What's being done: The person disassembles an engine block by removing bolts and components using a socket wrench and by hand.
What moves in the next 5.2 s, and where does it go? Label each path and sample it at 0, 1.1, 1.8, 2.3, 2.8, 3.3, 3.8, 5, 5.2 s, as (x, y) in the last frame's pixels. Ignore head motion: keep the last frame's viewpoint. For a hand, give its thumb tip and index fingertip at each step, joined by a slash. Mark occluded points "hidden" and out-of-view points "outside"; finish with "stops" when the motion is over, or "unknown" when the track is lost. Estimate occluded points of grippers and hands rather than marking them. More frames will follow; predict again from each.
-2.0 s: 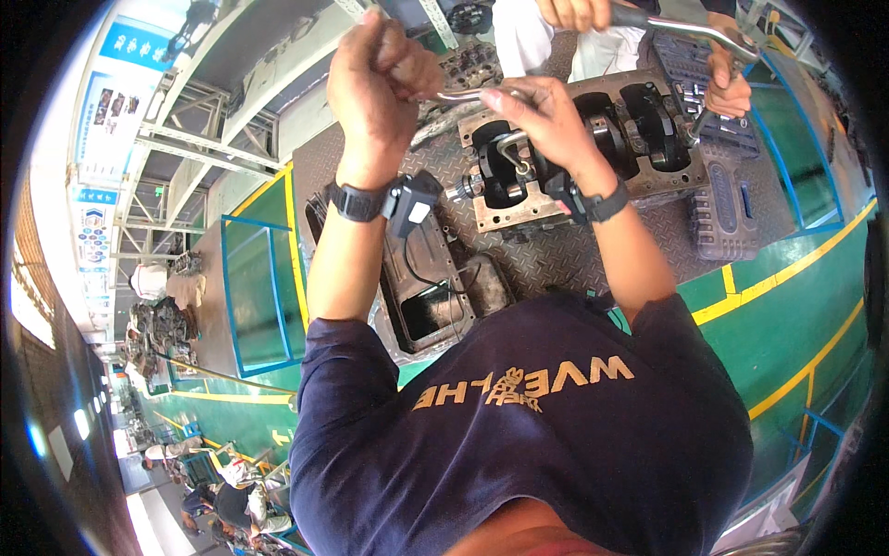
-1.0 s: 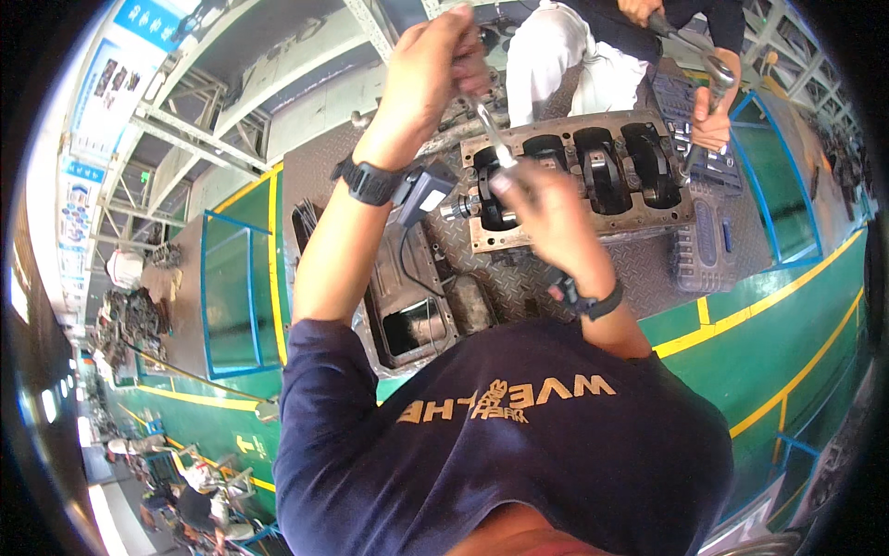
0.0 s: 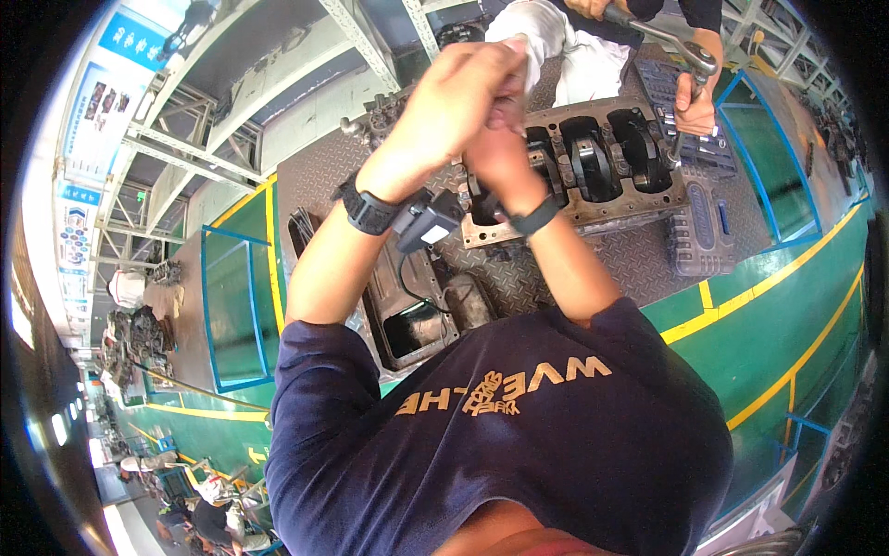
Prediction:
chrome crank-shaped speed socket wrench: (497, 128) (496, 156) (527, 155) (534, 119) (541, 131) (573, 112) (601, 97) (570, 78) (568, 85)
left hand: (501, 34)/(489, 85) (517, 24)/(516, 74) outside/(504, 60) outside/(542, 18) outside/(556, 41) (649, 27)/(621, 72) outside/(567, 37) outside/(579, 3) (616, 3)/(601, 26)
right hand: (465, 125)/(464, 123) (419, 156)/(422, 151) (483, 186)/(493, 184) (491, 134)/(497, 140) (508, 156)/(516, 153) (535, 96)/(544, 85) (579, 112)/(576, 102) (566, 90)/(563, 99) (558, 144)/(556, 127)

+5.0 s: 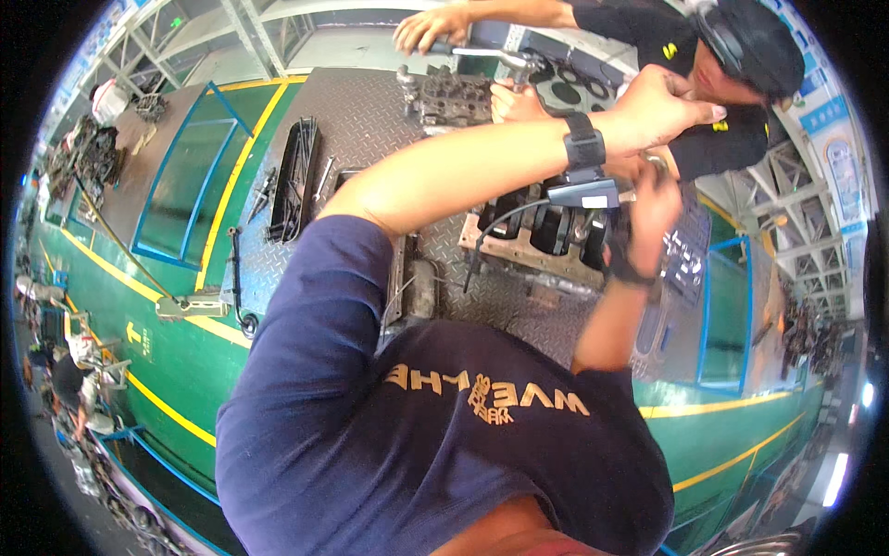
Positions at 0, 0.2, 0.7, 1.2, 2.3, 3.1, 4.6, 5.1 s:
chrome crank-shaped speed socket wrench: (653, 167) (647, 171) (632, 180) (618, 189) (712, 231) (689, 225) (695, 209) (680, 221)
left hand: (723, 116)/(702, 128) (726, 147)/(702, 151) (734, 179)/(711, 184) (707, 162)/(686, 166) (775, 200)/(753, 211) (766, 163)/(758, 179) (371, 254)/(367, 261) (391, 224)/(393, 224)
right hand: (639, 171)/(628, 176) (605, 205)/(608, 191) (619, 151)/(628, 136) (635, 163)/(642, 153) (715, 214)/(722, 205) (709, 193)/(712, 183) (752, 159)/(737, 176) (753, 117)/(743, 133)

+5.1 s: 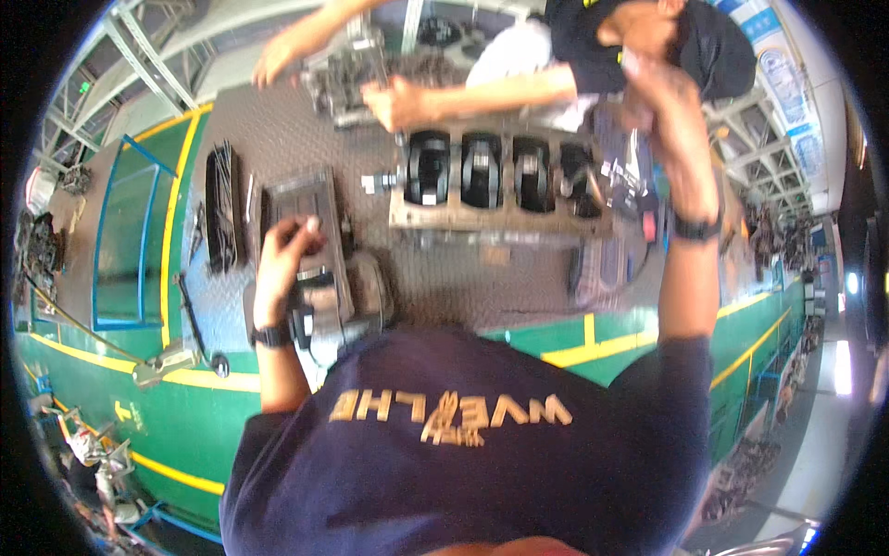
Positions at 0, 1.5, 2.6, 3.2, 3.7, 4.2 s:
chrome crank-shaped speed socket wrench: (611, 142) (624, 143) (602, 135) (626, 107) (646, 99) (603, 84)
left hand: (315, 221)/(319, 221) (353, 224)/(357, 225) (677, 49)/(672, 63) outside/(648, 25) (678, 19)/(668, 41) (684, 37)/(677, 57)
right hand: (668, 23)/(659, 40) (685, 64)/(696, 98) (537, 132)/(536, 142) (614, 102)/(596, 105) (630, 89)/(612, 82) (534, 90)/(532, 79)

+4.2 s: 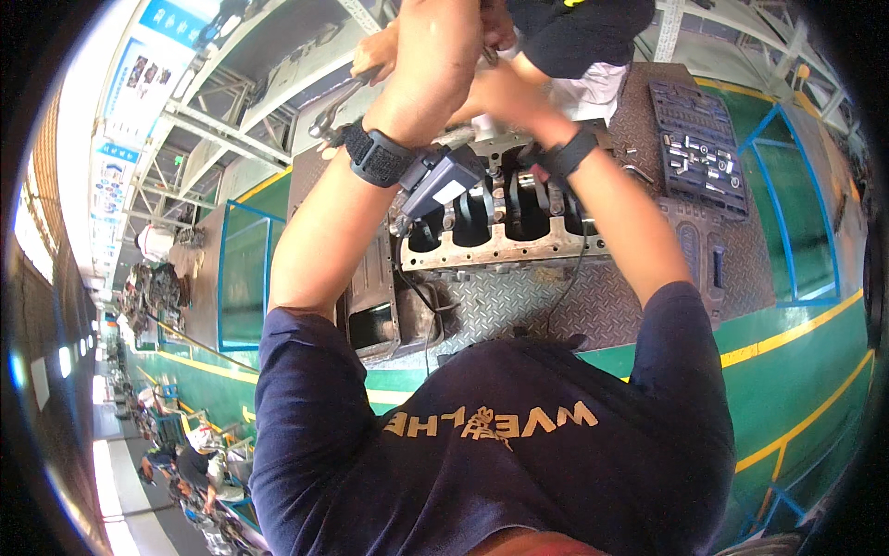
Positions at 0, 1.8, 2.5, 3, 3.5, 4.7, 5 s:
chrome crank-shaped speed socket wrench: (492, 76) (514, 167) (552, 80) (548, 121) (567, 114) (454, 113) (442, 109)
left hand: outside (534, 17)/(549, 60) outside/(527, 32) outside/(545, 32) (537, 1)/(552, 18) (392, 39)/(407, 60) (369, 31)/(373, 53)
right hand: (462, 115)/(458, 103) (482, 168)/(466, 165) (546, 81)/(540, 43) (543, 158)/(525, 147) (569, 121)/(574, 134) (473, 107)/(474, 126) (465, 96)/(471, 122)

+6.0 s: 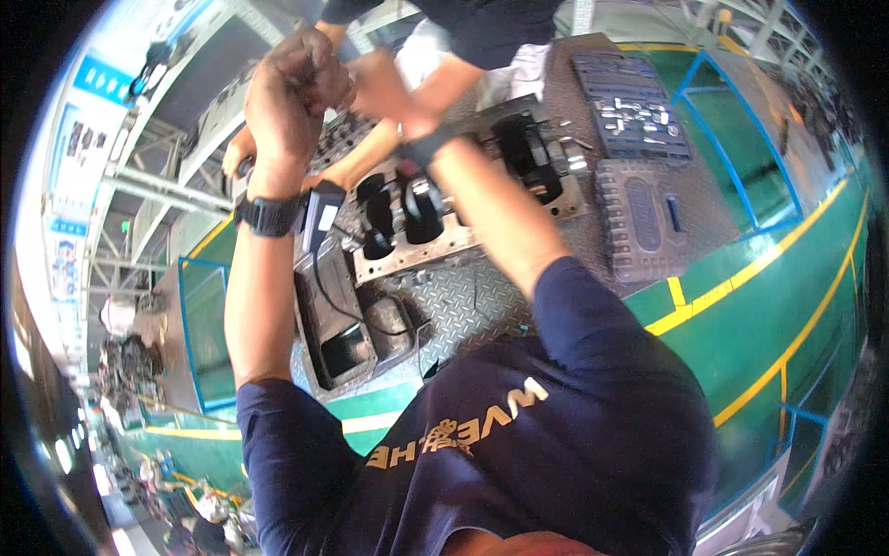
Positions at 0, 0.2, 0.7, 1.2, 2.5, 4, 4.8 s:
chrome crank-shaped speed socket wrench: (358, 83) (346, 157) hidden hidden hidden (448, 428) (530, 354)
left hand: (302, 47)/(310, 70) (304, 51)/(306, 66) (343, 54)/(347, 60) (418, 77)/(425, 83) (320, 79)/(328, 101) (380, 423)/(396, 422) (439, 497)/(442, 493)
right hand: (328, 93)/(337, 85) (325, 200)/(325, 189) (331, 158)/(325, 149) (369, 164)/(374, 161) (332, 112)/(345, 113) (486, 410)/(505, 401) (507, 357)/(521, 345)

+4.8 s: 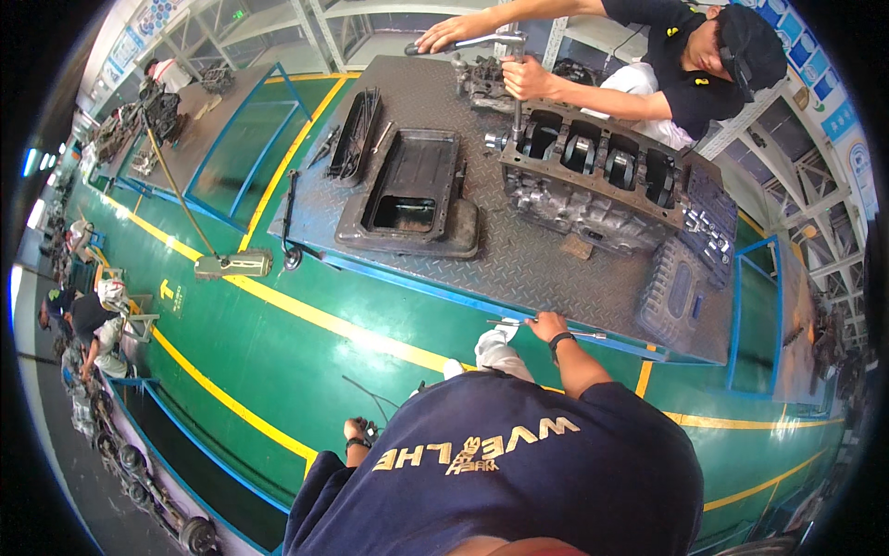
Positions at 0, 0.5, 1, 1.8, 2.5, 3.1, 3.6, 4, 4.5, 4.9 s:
chrome crank-shaped speed socket wrench: (547, 328) (566, 291) (572, 308) (561, 295) stops
left hand: (352, 417)/(358, 415) (346, 385)/(352, 383) (355, 393)/(361, 391) (354, 397)/(360, 396) (362, 400)/(368, 398) (365, 384)/(373, 384) (370, 379)/(376, 381) (373, 366)/(380, 368) (351, 284)/(356, 284) (319, 288)/(322, 293)
right hand: (525, 320)/(537, 321) (550, 281)/(563, 289) (550, 298)/(563, 301) (535, 317)/(558, 290) (547, 346)/(562, 339) (554, 352)/(564, 352) (554, 352)/(563, 353) (554, 351)/(561, 353) (547, 337)/(549, 339) (543, 360)/(545, 355)

